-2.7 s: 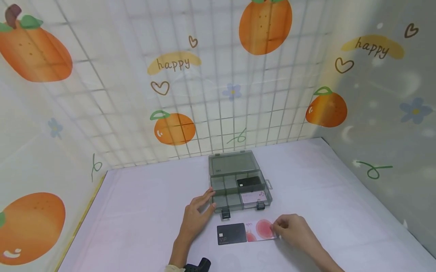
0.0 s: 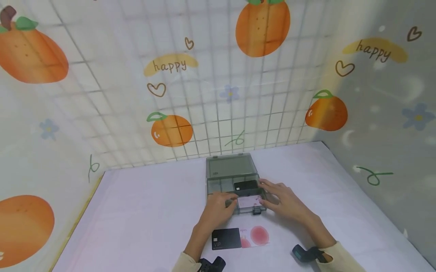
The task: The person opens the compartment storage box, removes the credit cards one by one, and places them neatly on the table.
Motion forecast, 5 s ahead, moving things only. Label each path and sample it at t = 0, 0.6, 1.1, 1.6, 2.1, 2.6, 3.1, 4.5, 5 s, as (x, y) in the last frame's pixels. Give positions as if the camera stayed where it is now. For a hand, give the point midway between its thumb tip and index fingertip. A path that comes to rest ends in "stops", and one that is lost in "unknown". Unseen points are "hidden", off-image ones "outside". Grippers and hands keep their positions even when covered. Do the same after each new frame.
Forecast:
left hand: (235, 199) (239, 197) (238, 198) (240, 197) (240, 195) (239, 193) (238, 191) (244, 195) (239, 196)

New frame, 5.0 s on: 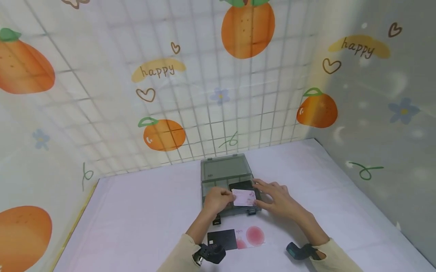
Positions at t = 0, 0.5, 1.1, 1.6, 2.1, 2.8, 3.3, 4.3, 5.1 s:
pale pink floral card: (244, 197) (238, 194) (228, 196) (226, 204) (222, 215) (219, 235) (222, 248) (223, 262) (224, 261)
left hand: (233, 197) (226, 195) (215, 198) (211, 204) (207, 215) (204, 236) (206, 248) (208, 261) (208, 262)

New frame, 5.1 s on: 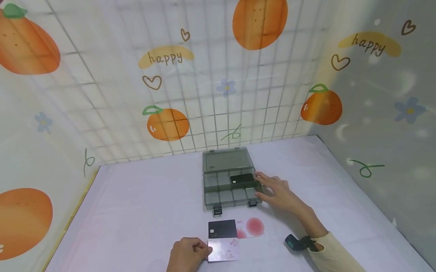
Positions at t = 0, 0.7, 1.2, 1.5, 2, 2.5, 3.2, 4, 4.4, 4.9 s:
left hand: (209, 250) (208, 253) (210, 223) (218, 192) (238, 179) (237, 174) (229, 168) stops

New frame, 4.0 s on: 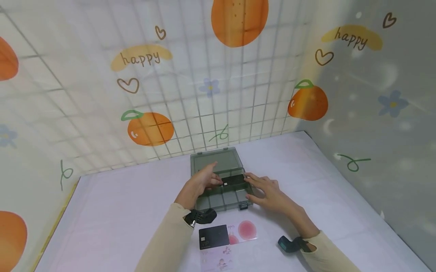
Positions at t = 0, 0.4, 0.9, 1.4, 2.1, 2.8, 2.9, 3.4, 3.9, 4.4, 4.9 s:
black VIP card: (233, 181) (233, 180) (233, 180) (234, 179) (234, 177) (231, 174) (230, 174) (229, 178) (231, 190) (233, 205) (238, 220)
left hand: (217, 171) (216, 170) (215, 171) (218, 174) (226, 175) (219, 173) (218, 173) (215, 181) (216, 192) (217, 207) (220, 221)

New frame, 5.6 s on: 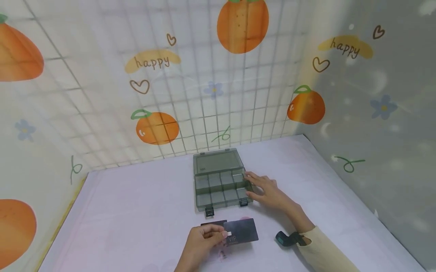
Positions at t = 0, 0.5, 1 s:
black VIP card: (240, 231) (246, 240) (248, 247)
left hand: (225, 232) (230, 240) (234, 246)

